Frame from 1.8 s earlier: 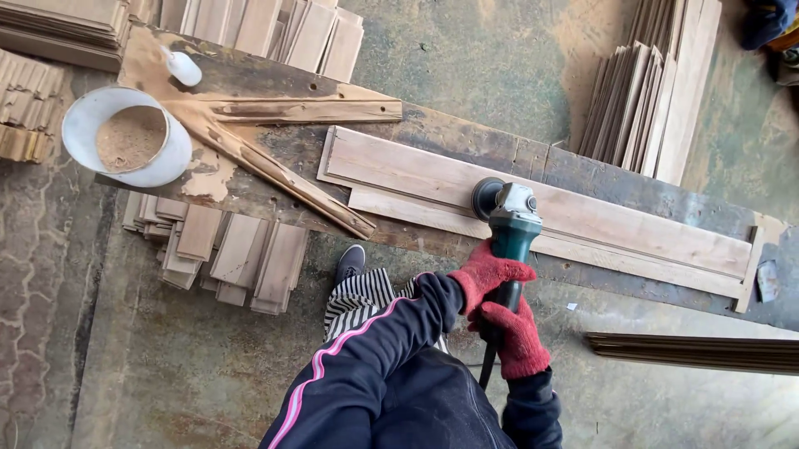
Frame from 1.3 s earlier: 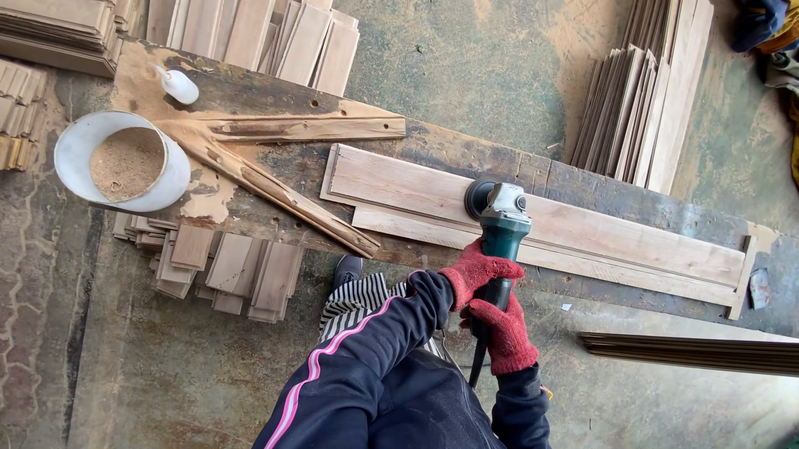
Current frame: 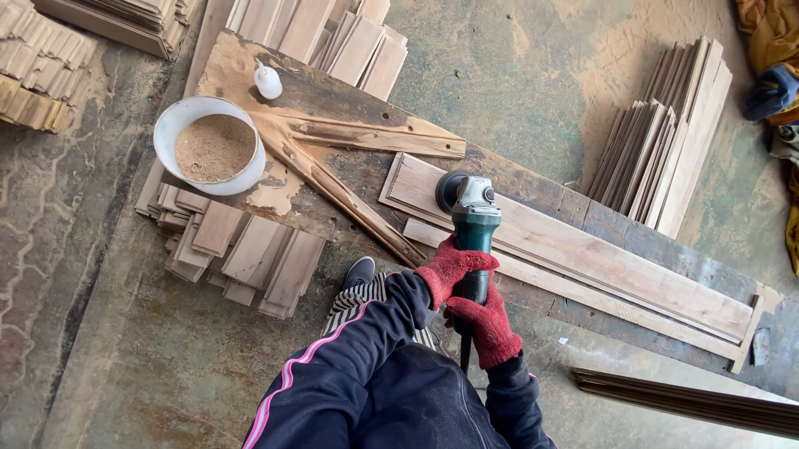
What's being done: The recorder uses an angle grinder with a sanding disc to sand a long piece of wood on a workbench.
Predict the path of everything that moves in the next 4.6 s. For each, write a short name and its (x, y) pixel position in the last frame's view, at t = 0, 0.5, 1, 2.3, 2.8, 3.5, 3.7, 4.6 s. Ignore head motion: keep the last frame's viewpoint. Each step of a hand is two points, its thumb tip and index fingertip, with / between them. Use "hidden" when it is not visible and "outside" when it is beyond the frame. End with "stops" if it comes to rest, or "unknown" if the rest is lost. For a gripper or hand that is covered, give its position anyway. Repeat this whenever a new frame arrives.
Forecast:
teal angle grinder with sanding disc: (473, 231) (442, 218) (433, 208) (519, 236) (448, 217) (522, 242) (523, 245) (523, 253)
left hand: (491, 264)/(481, 246) (470, 247)/(457, 232) (464, 235)/(450, 221) (537, 266)/(521, 251) (476, 246)/(460, 236) (539, 268)/(523, 258) (541, 273)/(523, 259) (539, 283)/(529, 268)
right hand: (452, 304)/(459, 290) (425, 289)/(439, 281) (415, 279)/(431, 270) (488, 296)/(497, 295) (423, 288)/(438, 280) (489, 305)/(500, 303) (494, 309)/(504, 305) (499, 318)/(500, 309)

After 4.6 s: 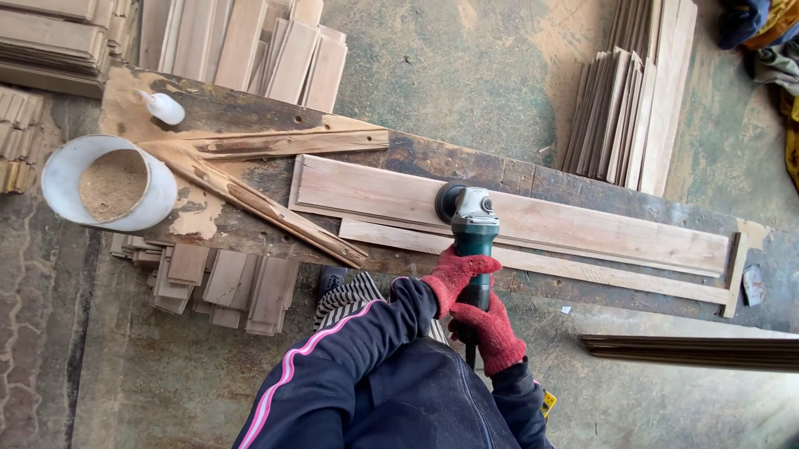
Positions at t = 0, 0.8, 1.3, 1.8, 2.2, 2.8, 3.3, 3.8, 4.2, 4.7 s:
teal angle grinder with sanding disc: (473, 239) (347, 227) (336, 232) (346, 232) (410, 221) (344, 204) (441, 222) (482, 237) (399, 229) (326, 254)
left hand: (490, 268)/(483, 254) (379, 237)/(373, 233) (371, 242)/(367, 238) (384, 243)/(372, 237) (434, 242)/(424, 233) (379, 216)/(370, 213) (463, 246)/(453, 237) (498, 264)/(490, 252) (424, 249)/(414, 242) (356, 265)/(351, 269)
right hand: (457, 310)/(461, 299) (348, 308)/(365, 291) (345, 313)/(361, 297) (351, 313)/(366, 296) (390, 293)/(407, 288) (345, 281)/(364, 267) (424, 294)/(435, 289) (471, 299)/(466, 297) (393, 295)/(406, 295) (334, 323)/(353, 314)

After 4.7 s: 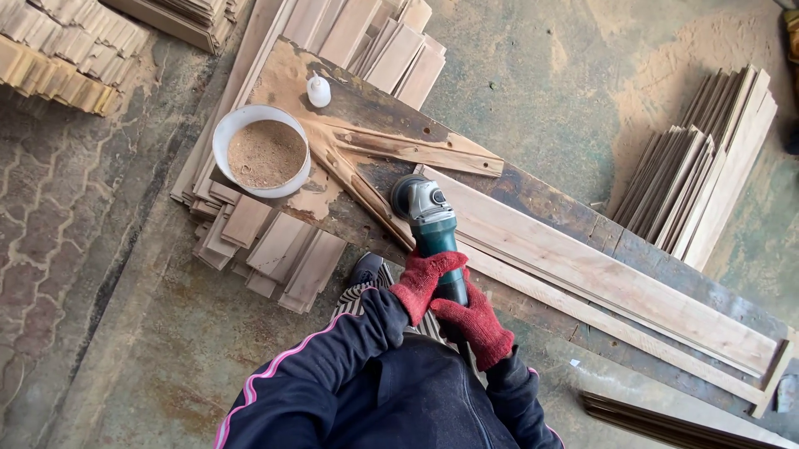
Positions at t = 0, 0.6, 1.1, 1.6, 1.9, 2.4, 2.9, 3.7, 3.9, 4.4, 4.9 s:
teal angle grinder with sanding disc: (436, 236) (538, 262) (523, 261) (538, 261) (481, 239) (520, 241) (550, 255) (443, 211) (482, 222) (584, 271) (496, 236)
left hand: (474, 252)/(458, 256) (551, 291)/(542, 278) (540, 291)/(533, 278) (554, 289)/(541, 277) (502, 260)/(486, 252) (543, 267)/(525, 255) (562, 281)/(544, 268) (471, 230)/(451, 226) (504, 244)/(489, 236) (589, 296)/(570, 281) (521, 261)/(506, 252)
right hand: (431, 304)/(442, 300) (520, 313)/(507, 312) (504, 318)/(503, 312) (516, 314)/(511, 311) (469, 296)/(479, 296) (499, 293)/(504, 295) (522, 299)/(524, 305) (431, 271)/(443, 269) (463, 279)/(471, 280) (552, 305)/(554, 310) (471, 291)/(479, 292)

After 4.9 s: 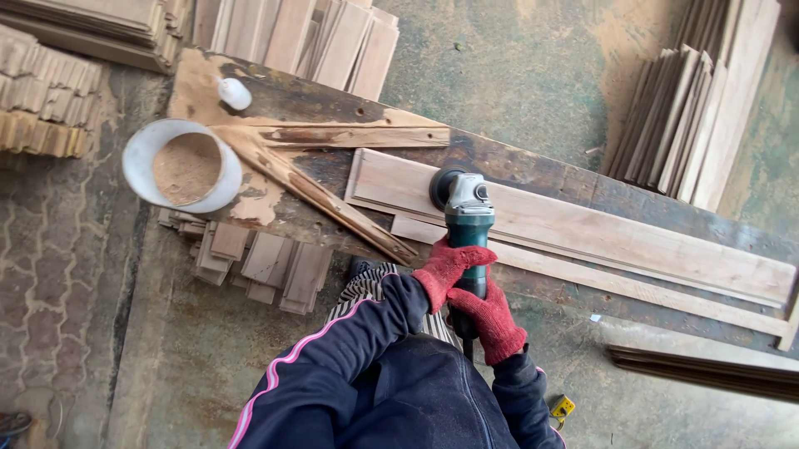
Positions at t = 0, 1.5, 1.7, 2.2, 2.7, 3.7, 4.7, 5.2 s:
teal angle grinder with sanding disc: (467, 231) (539, 265) (515, 258) (432, 234) (554, 244) (585, 247) (535, 266) (601, 280)
left hand: (494, 255)/(480, 246) (554, 295)/(545, 282) (531, 289)/(523, 271) (466, 258)/(448, 246) (576, 272)/(559, 260) (604, 271)/(586, 259) (564, 284)/(541, 269) (609, 299)/(587, 281)
right hand: (446, 293)/(458, 291) (513, 317)/(505, 314) (492, 316)/(489, 311) (420, 302)/(435, 291) (533, 300)/(538, 301) (570, 301)/(571, 297) (530, 317)/(532, 315) (584, 324)/(582, 330)

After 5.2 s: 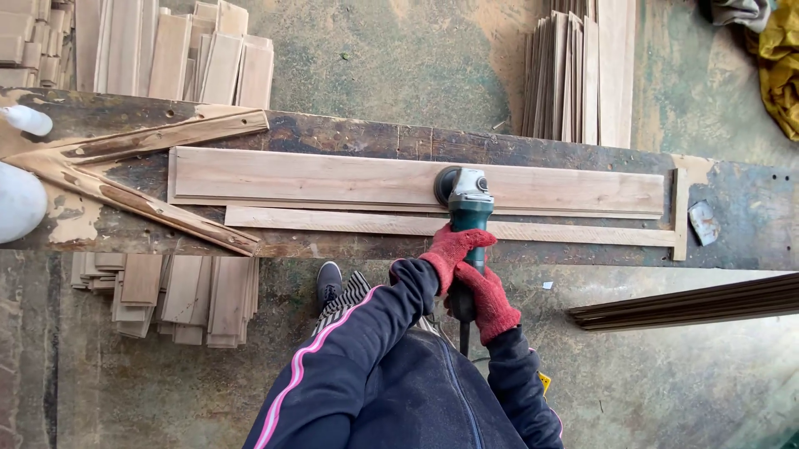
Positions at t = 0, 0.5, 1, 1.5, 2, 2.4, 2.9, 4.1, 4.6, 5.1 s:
teal angle grinder with sanding disc: (468, 220) (382, 230) (517, 232) (393, 200) (443, 199) (436, 208) (434, 208) (418, 211) (308, 198) (438, 199)
left hand: (486, 237)/(471, 229) (414, 239)/(403, 236) (531, 252)/(515, 239) (421, 212)/(409, 208) (466, 214)/(453, 208) (462, 226)/(447, 219) (455, 223)/(443, 217) (443, 224)/(429, 220) (339, 200)/(333, 202) (457, 217)/(449, 212)
right hand: (452, 264)/(459, 273) (388, 289)/(405, 285) (494, 276)/(499, 283) (392, 255)/(407, 253) (428, 251)/(437, 255) (420, 268)/(430, 264) (420, 263)/(432, 264) (413, 265)/(425, 265) (312, 249)/(330, 244) (423, 256)/(430, 258)

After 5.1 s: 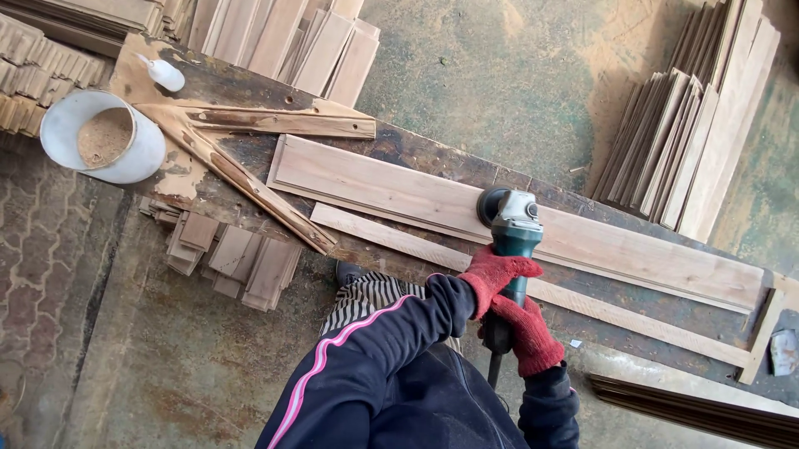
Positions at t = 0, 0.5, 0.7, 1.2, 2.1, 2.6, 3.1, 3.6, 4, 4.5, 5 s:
teal angle grinder with sanding disc: (514, 243) (435, 220) (381, 206) (423, 220) (457, 234) (393, 223) (470, 236) (400, 213) (456, 226) (353, 195) (434, 228)
left hand: (530, 268)/(518, 255) (458, 238)/(446, 229) (409, 223)/(399, 217) (446, 237)/(433, 229) (475, 255)/(461, 244) (424, 238)/(411, 234) (486, 259)/(472, 247) (425, 231)/(411, 225) (468, 249)/(455, 237) (382, 211)/(371, 209) (454, 245)/(440, 238)
right hand: (489, 300)/(491, 301) (414, 282)/(423, 280) (370, 269)/(384, 264) (412, 278)/(422, 274) (450, 271)/(447, 284) (383, 268)/(393, 277) (453, 272)/(454, 286) (389, 262)/(399, 265) (420, 270)/(427, 275) (345, 249)/(357, 247) (418, 277)/(426, 279)

